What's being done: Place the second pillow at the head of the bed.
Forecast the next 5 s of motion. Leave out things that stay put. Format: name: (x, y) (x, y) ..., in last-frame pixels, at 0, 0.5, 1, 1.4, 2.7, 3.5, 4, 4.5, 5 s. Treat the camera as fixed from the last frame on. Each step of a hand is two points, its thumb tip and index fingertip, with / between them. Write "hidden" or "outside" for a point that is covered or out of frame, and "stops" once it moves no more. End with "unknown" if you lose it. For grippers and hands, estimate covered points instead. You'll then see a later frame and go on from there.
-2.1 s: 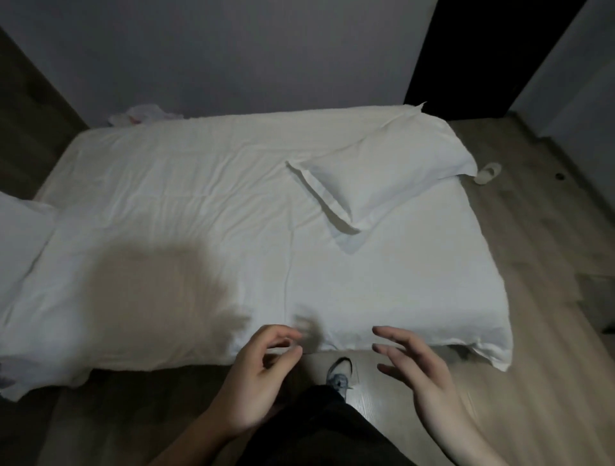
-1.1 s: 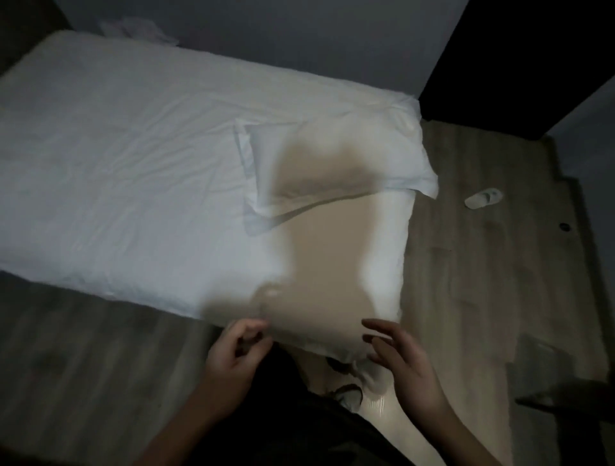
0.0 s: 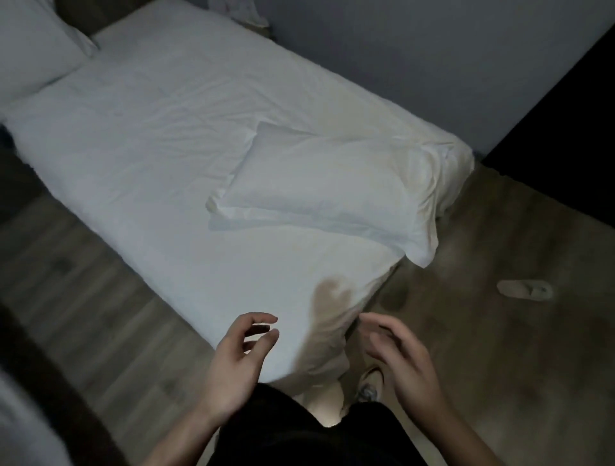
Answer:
white pillow: (332, 187) (332, 187) (332, 187) (332, 187) (333, 186) (345, 181) (384, 130) (449, 83) (441, 88)
left hand: (273, 330)/(276, 321) (347, 309)/(349, 299) (382, 192)/(383, 190) (375, 173)/(376, 172) (437, 205)/(438, 210) (440, 165)/(411, 184) (476, 95)/(463, 93) (456, 89)/(430, 76) (462, 50)/(472, 44)
right hand: (372, 336)/(362, 321) (438, 294)/(427, 279) (476, 173)/(464, 176) (455, 143)/(447, 136) (423, 134)/(413, 134) (392, 106)/(405, 100) (456, 20)/(455, 25) outside outside

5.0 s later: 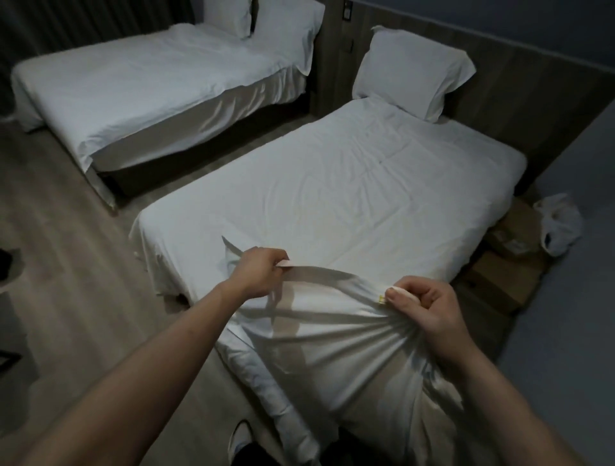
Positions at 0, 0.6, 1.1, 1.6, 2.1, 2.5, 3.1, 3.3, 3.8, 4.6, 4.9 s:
white pillow: (346, 351) (293, 319) (314, 293) (392, 231) (418, 199) (428, 177) (456, 160) (455, 157) (469, 136) (504, 107) (509, 109)
left hand: (281, 266)/(284, 275) (299, 265)/(269, 286) (364, 213)/(337, 229) (447, 152)/(420, 169) (463, 117)/(441, 129) (471, 99)/(450, 110) (492, 89)/(472, 104) (493, 85)/(473, 100) (510, 57)/(486, 70) (532, 44)/(518, 52) (539, 49)/(521, 58)
right hand: (386, 291)/(386, 306) (442, 253)/(439, 268) (473, 231)/(478, 243) (538, 173)/(543, 183) (546, 140)/(547, 142) (544, 122)/(547, 124) (559, 94)/(564, 99) (562, 89)/(566, 91) (575, 72)/(577, 73) (586, 60)/(589, 61) (589, 65)/(592, 66)

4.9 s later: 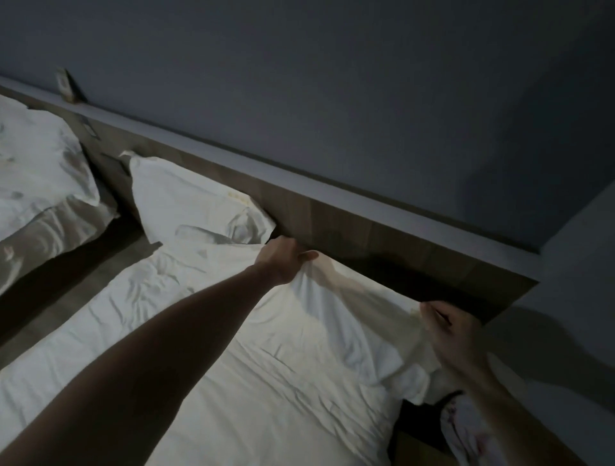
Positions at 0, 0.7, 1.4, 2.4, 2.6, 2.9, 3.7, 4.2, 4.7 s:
white pillow: (332, 312) (364, 290) (352, 292) (361, 289) (362, 290) (362, 291) (359, 293) (363, 299) (361, 303)
left hand: (318, 249)/(297, 259) (341, 238)/(339, 229) (311, 246)/(307, 251) (312, 225)/(319, 225) (312, 229)/(319, 228) (318, 239)/(322, 229) (294, 217)/(279, 208) (296, 225)/(281, 214) (324, 248)/(325, 235)
right hand: (423, 305)/(425, 325) (446, 277)/(445, 280) (462, 290)/(461, 299) (484, 288)/(484, 297) (481, 286)/(481, 293) (478, 292)/(485, 296) (493, 334)/(490, 341) (502, 351)/(485, 356) (442, 295)/(445, 287)

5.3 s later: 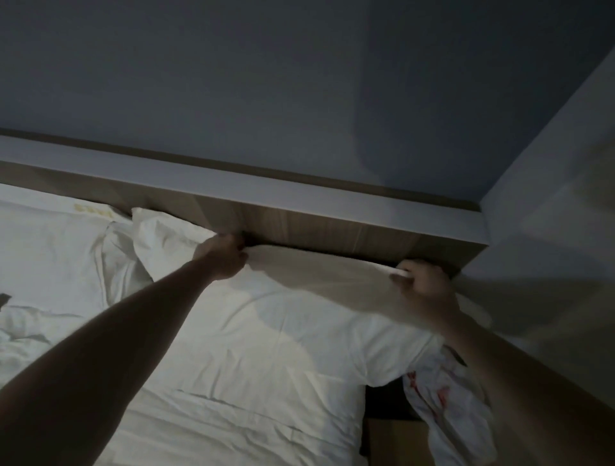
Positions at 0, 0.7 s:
left hand: (245, 251)/(247, 244) (259, 290)/(232, 266)
right hand: (393, 275)/(398, 280) (404, 340)/(426, 318)

